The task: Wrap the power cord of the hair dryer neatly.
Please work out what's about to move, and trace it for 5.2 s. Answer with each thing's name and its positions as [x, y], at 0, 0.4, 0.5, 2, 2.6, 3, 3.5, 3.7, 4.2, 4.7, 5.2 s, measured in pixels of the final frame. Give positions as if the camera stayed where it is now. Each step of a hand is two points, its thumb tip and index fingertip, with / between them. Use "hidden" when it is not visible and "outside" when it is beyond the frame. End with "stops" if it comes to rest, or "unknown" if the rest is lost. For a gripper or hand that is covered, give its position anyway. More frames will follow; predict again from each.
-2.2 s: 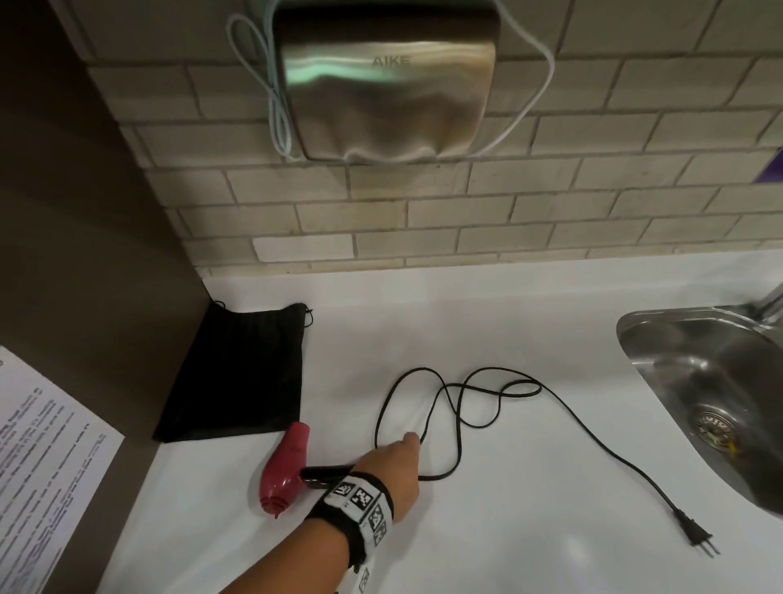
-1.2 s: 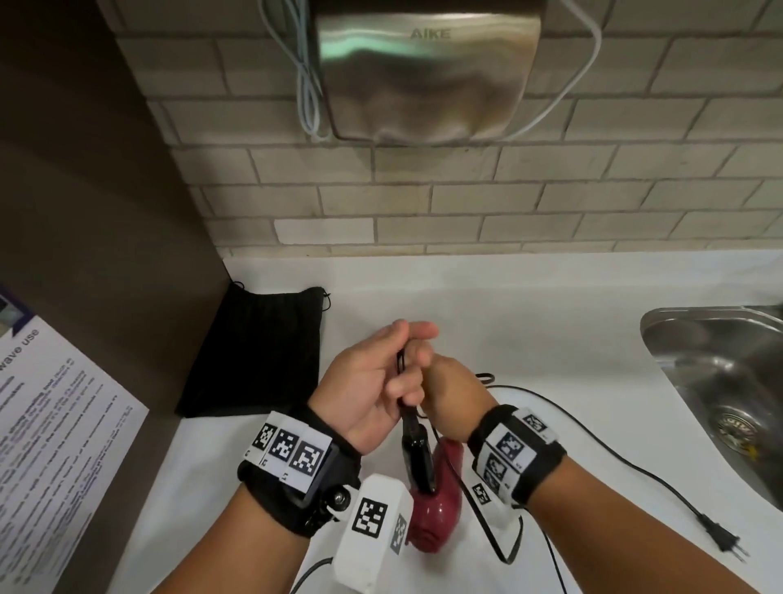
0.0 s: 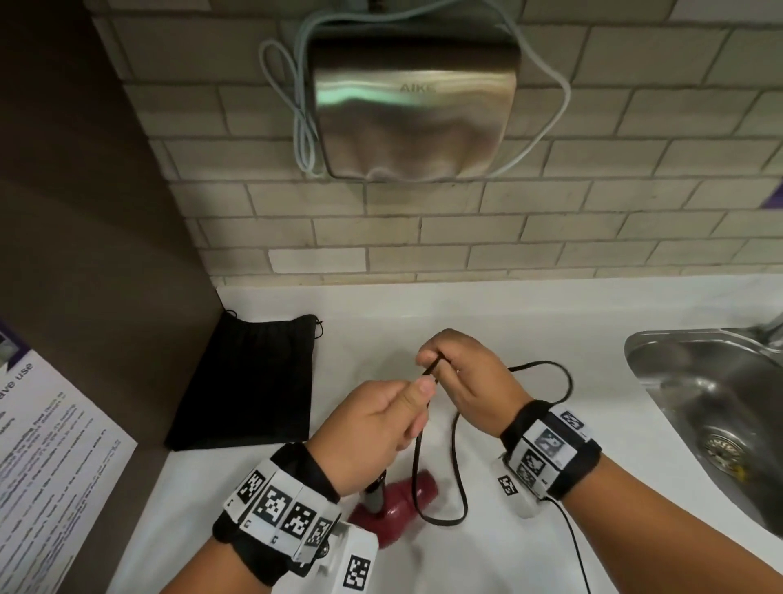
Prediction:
red hair dryer with black cord: [395, 509] [428, 518] [422, 515] [344, 488] [376, 521] [361, 460] [398, 491] [394, 499] [349, 465] [410, 503] [366, 488]
left hand: [427, 374]/[408, 432] [406, 354]/[420, 380] [393, 347]/[416, 357] [381, 365]/[345, 394] [363, 350]/[369, 375] [386, 334]/[398, 356] [396, 340]/[401, 379] [382, 328]/[390, 353] [370, 355]/[383, 342] [395, 360]/[423, 366] [393, 372]/[401, 344]
right hand: [428, 355]/[422, 365] [396, 404]/[391, 399] [402, 407]/[392, 408] [445, 356]/[444, 372] [391, 374]/[401, 390] [404, 405]/[407, 414] [411, 341]/[408, 356] [404, 349]/[403, 371] [392, 396]/[397, 399] [412, 346]/[414, 363] [395, 423]/[402, 430]

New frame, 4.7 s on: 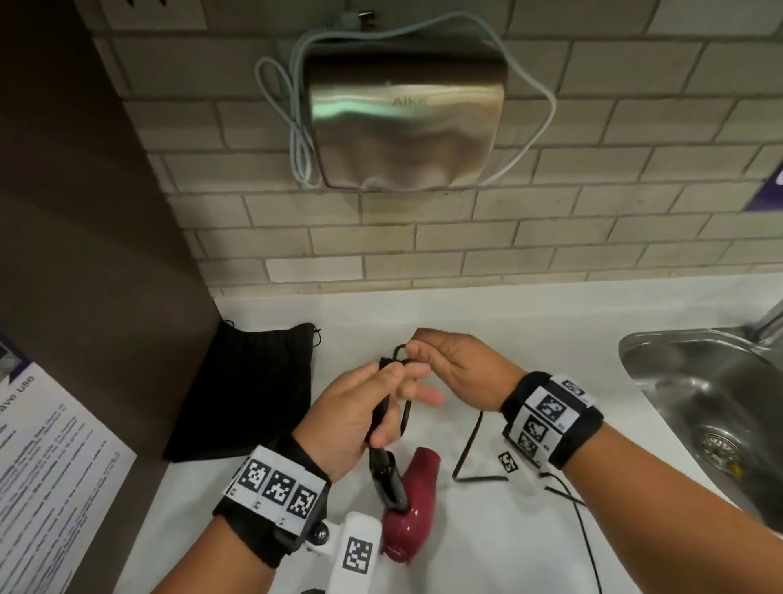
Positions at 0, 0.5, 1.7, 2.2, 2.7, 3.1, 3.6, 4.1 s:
red hair dryer with black cord: [412, 506] [368, 493] [354, 468] [389, 484] [426, 466] [357, 473] [389, 496] [388, 497]
left hand: [394, 365]/[422, 370] [392, 376]/[399, 349] [392, 353]/[397, 338] [407, 350]/[412, 385] [372, 325]/[389, 341] [400, 355]/[396, 368] [432, 406]/[415, 410] [404, 394]/[391, 397]
right hand: [410, 350]/[412, 367] [395, 428]/[403, 434] [397, 397]/[404, 413] [407, 349]/[428, 349] [404, 386]/[404, 405] [403, 406]/[408, 417] [417, 389]/[410, 368] [418, 418]/[404, 370]

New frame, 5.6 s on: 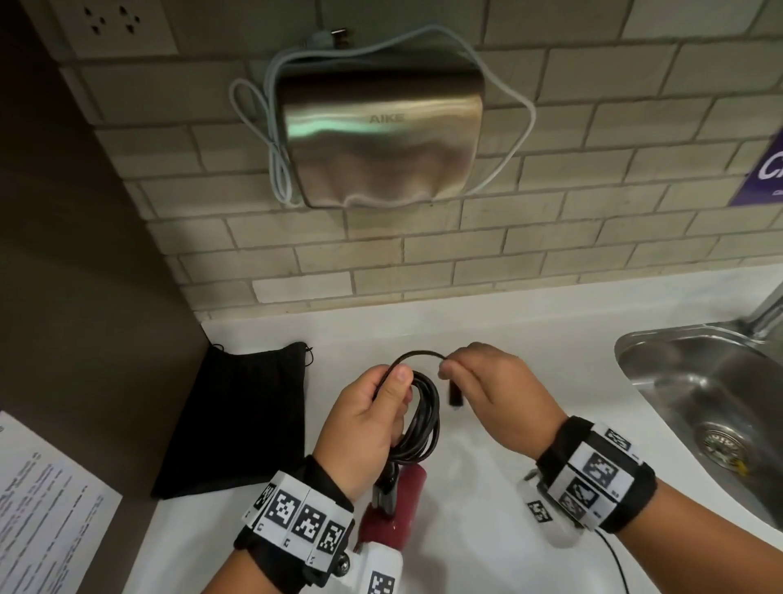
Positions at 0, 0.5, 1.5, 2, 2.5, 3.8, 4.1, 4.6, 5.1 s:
red hair dryer with black cord: [393, 509] [381, 510] [373, 490] [370, 475] [447, 477] [398, 480] [393, 467] [408, 480] [412, 489]
left hand: [405, 362]/[410, 398] [397, 378]/[409, 403] [370, 369]/[383, 393] [361, 363]/[368, 384] [401, 338]/[410, 352] [388, 360]/[388, 390] [390, 366]/[395, 374] [381, 364]/[397, 380] [396, 361]/[407, 370]
right hand: [447, 367]/[447, 385] [418, 364]/[410, 387] [385, 442]/[383, 416] [417, 371]/[412, 371] [425, 358]/[419, 356] [407, 402]/[411, 402] [400, 391]/[402, 390] [403, 408]/[393, 381] [417, 413]/[415, 415]

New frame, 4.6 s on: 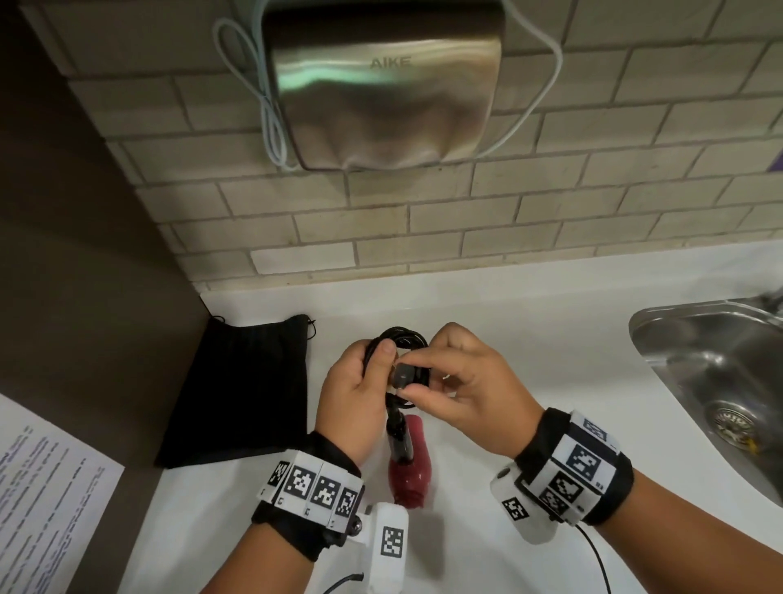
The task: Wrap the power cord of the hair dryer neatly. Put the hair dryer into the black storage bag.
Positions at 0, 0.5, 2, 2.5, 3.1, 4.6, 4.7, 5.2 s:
red hair dryer with black cord: [410, 467] [412, 477] [408, 509] [395, 496] stops
black drawstring storage bag: [239, 391] [239, 391] [239, 391] [239, 391] [234, 380] [352, 394] [365, 410] [363, 393]
left hand: [384, 340]/[400, 357] [399, 338]/[411, 347] [409, 470]/[392, 446] [374, 439]/[362, 447] [312, 368]/[293, 361] [351, 347]/[360, 352] [371, 347]/[373, 361] [303, 346]/[318, 346]
right hand: [406, 388]/[396, 359] [421, 395]/[419, 396] [458, 406]/[455, 430] [450, 393]/[491, 417] [442, 451]/[484, 471] [352, 380]/[374, 377] [360, 386]/[376, 384] [435, 356]/[442, 367]

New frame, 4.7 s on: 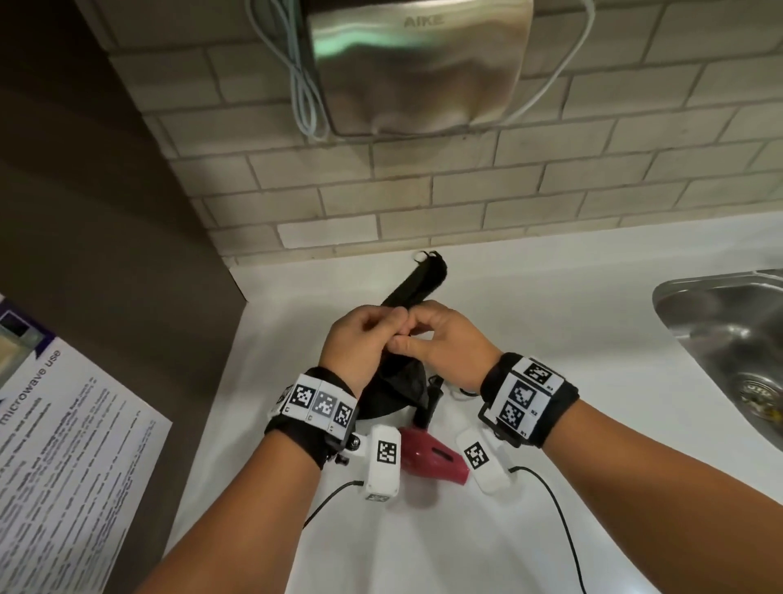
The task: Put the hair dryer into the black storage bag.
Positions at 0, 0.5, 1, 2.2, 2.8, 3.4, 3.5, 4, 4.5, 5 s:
red hair dryer with black cord: [427, 454] [427, 454] [427, 454] [422, 456] [410, 451] [403, 301] [394, 291] [378, 355] [427, 338] [411, 411]
black drawstring storage bag: [398, 365] [393, 353] [359, 381] [291, 465] [289, 451] [336, 384] [344, 382] [308, 303] [339, 311] [295, 344]
left hand: [402, 307]/[403, 321] [335, 309]/[349, 309] [319, 318]/[325, 335] [417, 457]/[397, 415] [388, 413]/[371, 409] [323, 304]/[330, 323] [332, 305]/[339, 322] [377, 304]/[387, 317] [393, 358]/[394, 350] [415, 317]/[422, 322]
right hand: [392, 344]/[406, 344] [462, 318]/[469, 329] [478, 368]/[466, 331] [466, 411]/[437, 376] [437, 433]/[410, 377] [430, 340]/[411, 324] [419, 339]/[395, 322] [404, 391]/[393, 381] [412, 344]/[404, 360] [380, 385]/[366, 374]

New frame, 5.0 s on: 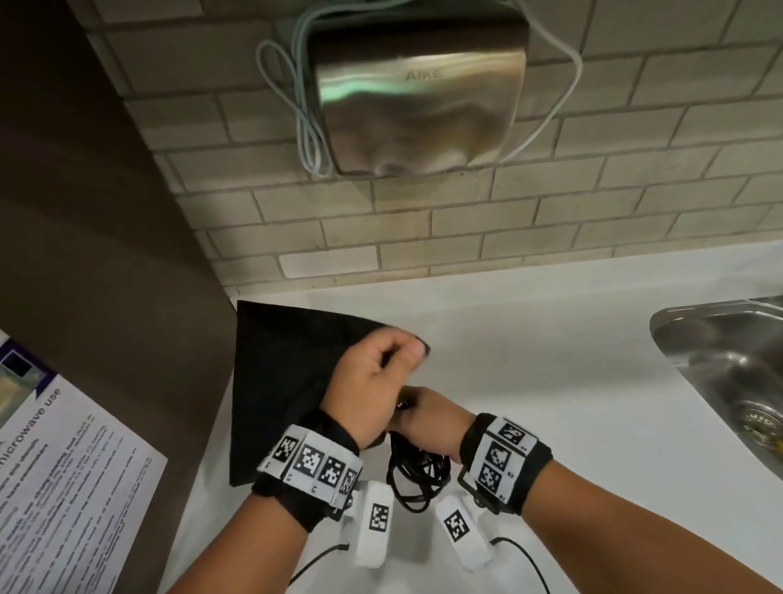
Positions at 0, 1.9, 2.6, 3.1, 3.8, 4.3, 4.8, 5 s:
black drawstring storage bag: [297, 380] [408, 374] [378, 374] [370, 384] [344, 401] [330, 428] [275, 388] [271, 395]
left hand: [417, 352]/[425, 358] [403, 358]/[395, 373] [315, 350]/[306, 346] [302, 371]/[313, 381] [325, 425]/[326, 402] [301, 385]/[302, 375] [233, 342]/[264, 350] [235, 366]/[229, 380]
right hand: [382, 420]/[368, 408] [392, 382]/[383, 382] [410, 347]/[405, 345] [404, 294]/[388, 308] [321, 313]/[336, 317] [283, 357]/[271, 353] [232, 440]/[282, 354] [241, 467]/[275, 371]

